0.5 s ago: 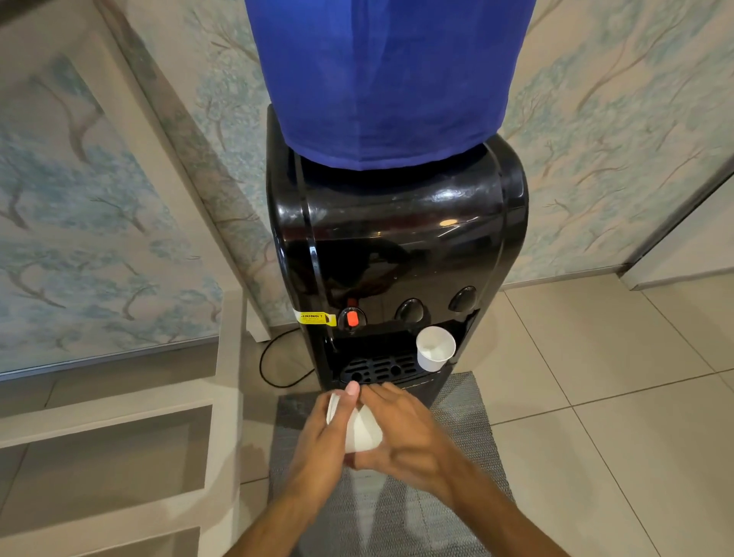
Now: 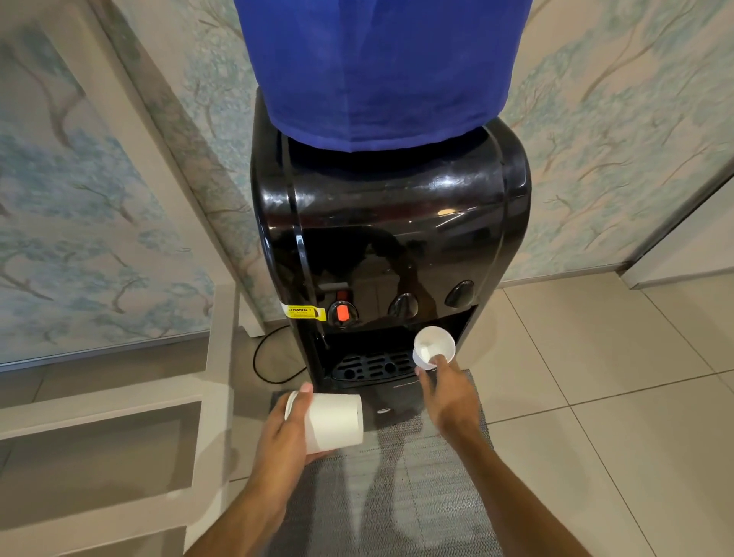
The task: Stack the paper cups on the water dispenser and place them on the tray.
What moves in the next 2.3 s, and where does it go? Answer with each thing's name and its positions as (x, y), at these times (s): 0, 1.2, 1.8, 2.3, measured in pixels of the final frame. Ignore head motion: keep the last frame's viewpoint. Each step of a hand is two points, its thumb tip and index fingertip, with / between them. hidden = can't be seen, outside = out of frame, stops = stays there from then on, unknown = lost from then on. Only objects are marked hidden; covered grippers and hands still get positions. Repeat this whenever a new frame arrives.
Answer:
white paper cup stack: (327, 420) (294, 206) hidden hidden
left hand: (305, 385)/(318, 394) (292, 61)/(353, 160) unknown
right hand: (419, 370)/(432, 360) (219, 343)/(358, 40) unknown

